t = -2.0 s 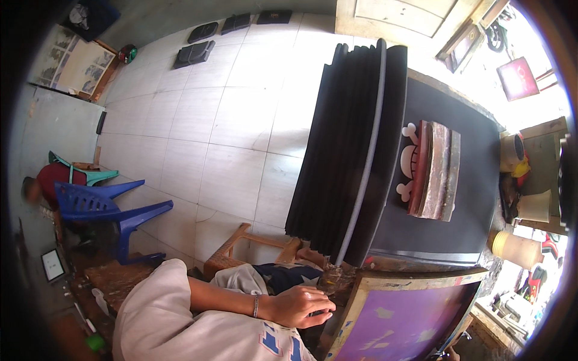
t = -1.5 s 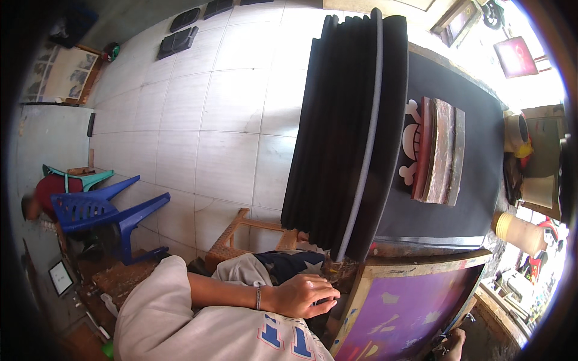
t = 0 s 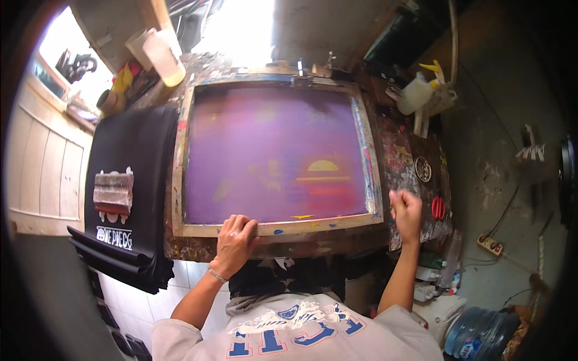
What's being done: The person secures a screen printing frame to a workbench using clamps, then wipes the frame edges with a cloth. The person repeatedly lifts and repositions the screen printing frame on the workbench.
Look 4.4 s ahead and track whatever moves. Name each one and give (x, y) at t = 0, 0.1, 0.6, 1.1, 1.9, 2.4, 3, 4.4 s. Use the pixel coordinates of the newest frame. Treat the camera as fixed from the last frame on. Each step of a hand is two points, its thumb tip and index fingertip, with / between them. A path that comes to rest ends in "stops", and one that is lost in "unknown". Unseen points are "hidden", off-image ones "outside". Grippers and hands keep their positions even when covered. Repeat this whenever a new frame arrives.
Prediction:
wooden screen printing frame with purple mesh: (274, 155) (285, 155) (293, 152) (294, 153) (294, 154) (293, 150) (300, 146) (320, 29)
left hand: (257, 241)/(257, 223) (257, 237)/(257, 222) (252, 231)/(250, 216) (254, 232)/(253, 217) (265, 234)/(258, 216) (262, 238)/(263, 223) (260, 243)/(259, 226) outside
right hand: (391, 191)/(393, 206) (394, 216)/(393, 229) (392, 222)/(390, 233) (387, 224)/(385, 234) (386, 214)/(384, 225) (394, 201)/(393, 206) (394, 201)/(393, 205) (400, 202)/(399, 208)

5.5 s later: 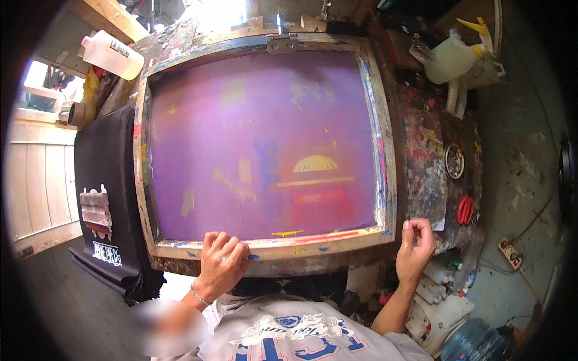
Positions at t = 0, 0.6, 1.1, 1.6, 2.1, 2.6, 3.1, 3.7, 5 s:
left hand: (248, 262)/(244, 252) (249, 266)/(246, 253) (249, 263)/(246, 253) (248, 260)/(246, 252) (247, 259)/(246, 251) (247, 260)/(245, 252) (248, 259)/(246, 250) (248, 258)/(246, 248) (254, 249)/(245, 244)
right hand: (408, 222)/(409, 227) (283, 218)/(292, 170) (287, 240)/(300, 197) (285, 255)/(296, 214) (293, 249)/(306, 213) (290, 256)/(302, 216) unknown

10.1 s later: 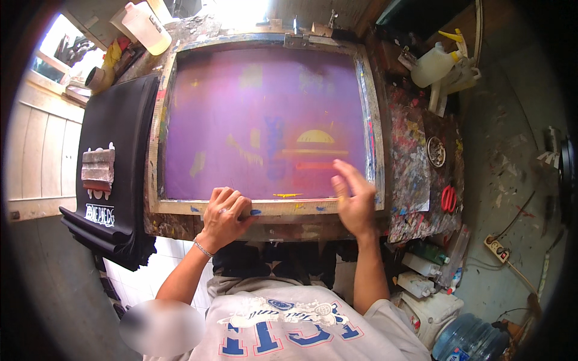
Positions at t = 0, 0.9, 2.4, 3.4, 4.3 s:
wooden screen printing frame with purple mesh: (266, 122) (266, 146) (271, 135) (267, 128) (267, 128)
left hand: (252, 217)/(248, 206) (243, 237)/(243, 218) (251, 227)/(248, 212) (230, 245)/(224, 239) (232, 321)/(234, 327)
right hand: (334, 178)/(335, 166) (407, 187)/(395, 186) (406, 180)/(393, 180) (402, 174)/(390, 175) (397, 173)/(385, 177)

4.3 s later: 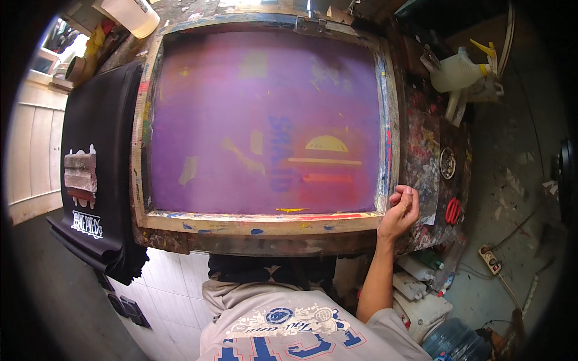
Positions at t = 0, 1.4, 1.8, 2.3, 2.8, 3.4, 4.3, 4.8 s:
metal screw clamp: (309, 24) (309, 24) (309, 24) (309, 24) (309, 24) (314, 27) (307, 34) (312, 36)
left hand: (227, 318)/(229, 324) (221, 332)/(219, 336) (203, 277)/(197, 280) (204, 275)/(202, 273) (192, 259)/(193, 273) (196, 192)/(186, 192) (195, 200)/(185, 201) (202, 197)/(192, 197)
right hand: (409, 189)/(395, 190) (407, 188)/(394, 190) (409, 186)/(395, 187) (409, 187)/(396, 189) (407, 185)/(395, 187) (315, 1)/(329, 11) (295, 6)/(310, 14) (301, 13)/(313, 15)

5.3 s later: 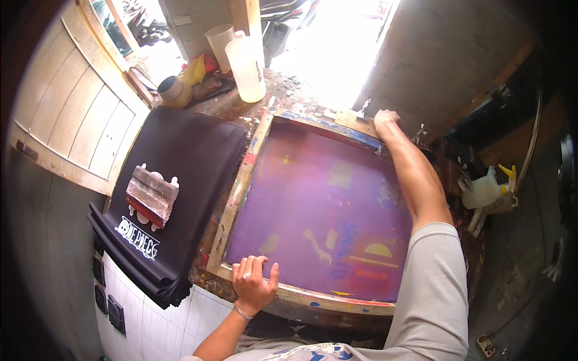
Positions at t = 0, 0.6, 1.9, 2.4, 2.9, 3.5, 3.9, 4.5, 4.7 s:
wooden screen printing frame with purple mesh: (321, 209) (329, 214) (335, 214) (332, 215) (334, 212) (334, 216) (330, 209) (321, 206) (323, 207)
metal screw clamp: (383, 147) (387, 146) (386, 152) (383, 151) (385, 154) (383, 151) (395, 149) (283, 97) (286, 92)
left hand: (276, 265)/(266, 262) (272, 267)/(265, 265) (269, 268)/(265, 266) (268, 268)/(262, 266) (268, 270)/(263, 267) (266, 274)/(261, 270) (273, 275)/(267, 271) (276, 274)/(269, 268) (278, 274)/(270, 269)
right hand: (379, 121)/(381, 120) (389, 120)/(387, 119) (388, 122)/(390, 128) (381, 126)/(386, 130) (381, 124)/(392, 133) (379, 121)/(388, 129) (394, 112)/(398, 125) (298, 84)/(297, 92) (300, 85)/(299, 94)

